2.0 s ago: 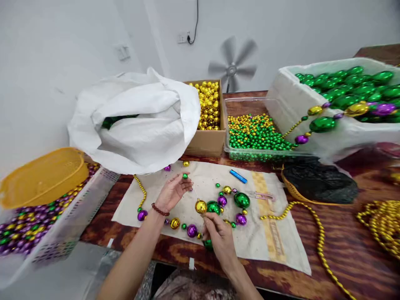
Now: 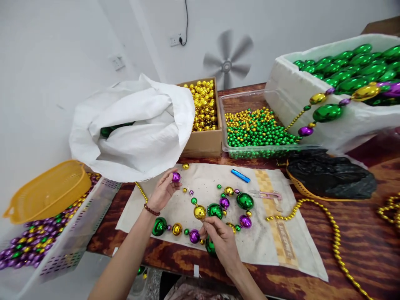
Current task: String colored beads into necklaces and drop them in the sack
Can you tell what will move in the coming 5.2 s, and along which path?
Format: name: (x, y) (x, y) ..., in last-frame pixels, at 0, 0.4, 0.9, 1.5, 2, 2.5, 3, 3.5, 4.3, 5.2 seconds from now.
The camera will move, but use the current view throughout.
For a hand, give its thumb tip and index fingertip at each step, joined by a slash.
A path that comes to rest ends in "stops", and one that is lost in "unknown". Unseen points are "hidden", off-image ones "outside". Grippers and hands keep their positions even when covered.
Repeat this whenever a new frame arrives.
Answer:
long threading needle: (193, 199) (191, 206) (191, 205) (185, 203) (186, 200) (190, 203) (191, 205) (190, 204) (188, 203) (184, 195)
medium gold bead: (199, 212) (197, 221) (197, 219) (189, 214) (188, 208) (197, 213) (198, 215) (197, 214) (194, 214) (186, 204)
small green bead: (194, 201) (194, 208) (194, 206) (188, 201) (187, 196) (189, 202) (189, 205) (190, 204) (193, 202) (187, 193)
medium purple bead: (176, 177) (175, 180) (178, 182) (171, 183) (178, 188) (183, 194) (185, 195) (184, 196) (181, 195) (176, 186)
small gold bead: (184, 191) hidden hidden hidden hidden hidden hidden hidden (171, 177) (174, 176)
left hand: (175, 174)/(178, 170) (171, 175)/(177, 174) (173, 177)/(179, 175) (168, 180)/(173, 177) (175, 184)/(180, 181) (205, 182)/(207, 180) (211, 184)/(216, 181) (186, 191)/(188, 190) (171, 177)/(172, 175) (174, 173)/(179, 172)
right hand: (205, 221)/(202, 227) (204, 230)/(200, 237) (204, 229)/(201, 234) (197, 223)/(194, 229) (195, 220)/(191, 220) (204, 220)/(202, 228) (204, 222)/(202, 229) (203, 221)/(202, 228) (200, 221)/(201, 228) (191, 211)/(191, 216)

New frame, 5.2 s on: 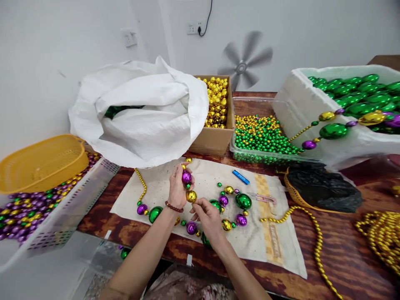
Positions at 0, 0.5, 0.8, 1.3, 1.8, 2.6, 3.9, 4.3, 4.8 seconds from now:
long threading needle: (189, 187) (201, 174) (212, 158) (204, 151) (204, 112) (191, 125) (186, 176) (183, 180) (179, 186)
medium gold bead: (191, 197) (189, 201) (187, 204) (185, 202) (188, 205) (196, 218) stops
small green bead: (188, 187) hidden hidden hidden hidden (190, 211) hidden hidden hidden
medium purple bead: (186, 178) (196, 189) (192, 194) (186, 192) (186, 198) (186, 204) stops
small gold bead: (184, 167) hidden hidden hidden hidden hidden hidden (190, 196) (190, 196)
large green bead: hidden hidden hidden hidden hidden hidden (160, 149) (162, 154) (156, 172)
left hand: (183, 164)/(187, 164) (202, 179)/(204, 170) (198, 183)/(202, 184) (190, 183)/(194, 183) (190, 191)/(194, 189) (182, 198)/(185, 198) (157, 153)/(161, 147) (162, 156)/(162, 149) (157, 170)/(161, 166)
right hand: (195, 204)/(193, 209) (202, 169)/(202, 174) (211, 156)/(211, 160) (189, 167)/(192, 169) (196, 140)/(198, 149) (181, 152)/(181, 158) (184, 188)/(182, 196) (181, 195)/(178, 203) (178, 205)/(174, 207)

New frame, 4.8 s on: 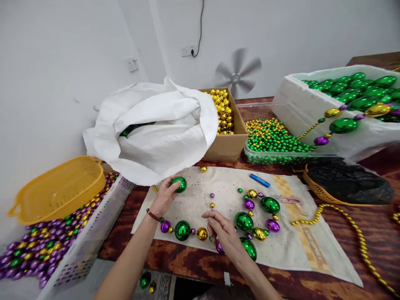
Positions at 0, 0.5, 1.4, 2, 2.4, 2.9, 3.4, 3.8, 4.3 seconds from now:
long threading needle: (204, 197) (200, 205) (203, 219) (204, 218) (207, 223) (206, 196) (221, 197) (227, 193) (231, 193)
large green bead: (179, 184) (181, 194) (181, 194) (191, 203) (195, 210) (214, 212) (226, 207) (233, 207) (235, 204)
left hand: (180, 181)/(181, 177) (176, 190)/(179, 184) (175, 189)/(177, 185) (188, 201)/(187, 191) (192, 208)/(190, 199) (208, 207)/(210, 199) (220, 203)/(221, 200) (229, 192)/(232, 191) (213, 205)/(214, 202)
right hand: (209, 217)/(203, 219) (211, 226)/(209, 229) (216, 241)/(212, 245) (212, 232)/(208, 238) (211, 231)/(208, 237) (221, 226)/(218, 229) (233, 221)/(230, 224) (238, 221)/(236, 226) (239, 219)/(236, 221)

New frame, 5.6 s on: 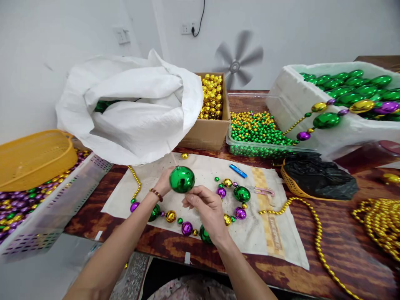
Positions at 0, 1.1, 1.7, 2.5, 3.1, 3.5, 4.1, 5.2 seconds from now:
long threading needle: (177, 167) (162, 196) (165, 180) (195, 155) (218, 126) (209, 142) (186, 175) (195, 183)
large green bead: (182, 179) (168, 208) (165, 193) (170, 192) (177, 192) (180, 197) (187, 198) (187, 198)
small purple bead: hidden (143, 180) (159, 181) hidden hidden hidden (192, 189) (192, 189)
left hand: (184, 174)/(184, 176) (145, 174)/(151, 178) (162, 175)/(167, 175) (183, 178)/(184, 184) (185, 179)/(187, 181) (181, 184)/(185, 184) (184, 150)/(181, 154) (181, 153)/(185, 153)
right hand: (188, 195)/(186, 197) (177, 221)/(175, 227) (172, 202)/(179, 200) (187, 164)/(188, 166) (207, 144)/(208, 148) (200, 155)/(200, 159) (187, 198)/(184, 199) (202, 199)/(196, 201)

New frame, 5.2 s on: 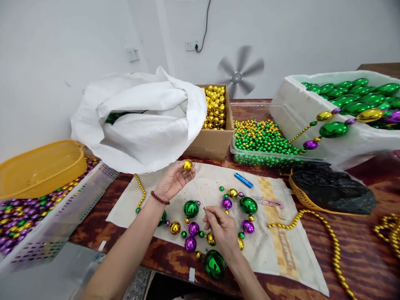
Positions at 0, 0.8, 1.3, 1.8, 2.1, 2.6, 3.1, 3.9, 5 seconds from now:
multicolored bead necklace: (203, 237) (203, 237) (203, 237) (203, 237) (203, 237) (203, 237) (203, 237) (202, 235) (167, 229)
long threading needle: (199, 193) (197, 191) (197, 186) (202, 175) (193, 180) (191, 181) (192, 157) (226, 161) (164, 180)
medium gold bead: (188, 166) (191, 173) (200, 195) (204, 188) (198, 192) (197, 192) (196, 177) hidden (152, 203)
small green bead: (221, 188) (221, 188) (221, 188) (205, 167) (184, 164) (180, 164) (194, 168) hidden (158, 195)
left hand: (186, 163)/(190, 162) (190, 172)/(192, 167) (217, 184)/(219, 184) (207, 164)/(209, 167) (185, 163)/(188, 161) (180, 161)/(181, 160) (196, 161)/(198, 165) (191, 187)/(191, 191) (148, 186)/(153, 187)
right hand: (207, 210)/(201, 212) (202, 206)/(198, 209) (203, 206)/(198, 208) (206, 201)/(201, 199) (204, 202)/(198, 203) (203, 202)/(198, 202) (198, 184)/(202, 170) (229, 156)/(228, 162) (167, 181)/(170, 187)

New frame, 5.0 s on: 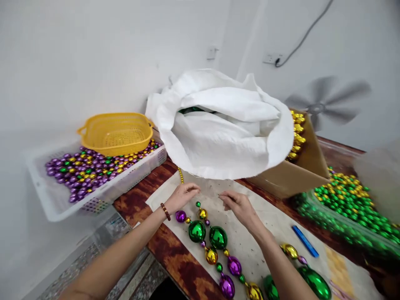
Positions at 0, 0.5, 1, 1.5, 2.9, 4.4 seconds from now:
multicolored bead necklace: (231, 268) (188, 228) (188, 228) (234, 278) (242, 273) (230, 267)
pink thread snips: (339, 292) (339, 292) (339, 292) (339, 292) (332, 282) (200, 188)
left hand: (197, 190)/(200, 193) (190, 158)/(193, 148) (182, 147)/(182, 144) (197, 197)/(194, 200) (189, 204)/(185, 207) (188, 207)/(184, 213)
right hand: (221, 196)/(219, 203) (205, 200)/(208, 207) (211, 199)/(211, 207) (218, 197)/(215, 203) (330, 278)/(334, 286) (199, 194)/(202, 199)

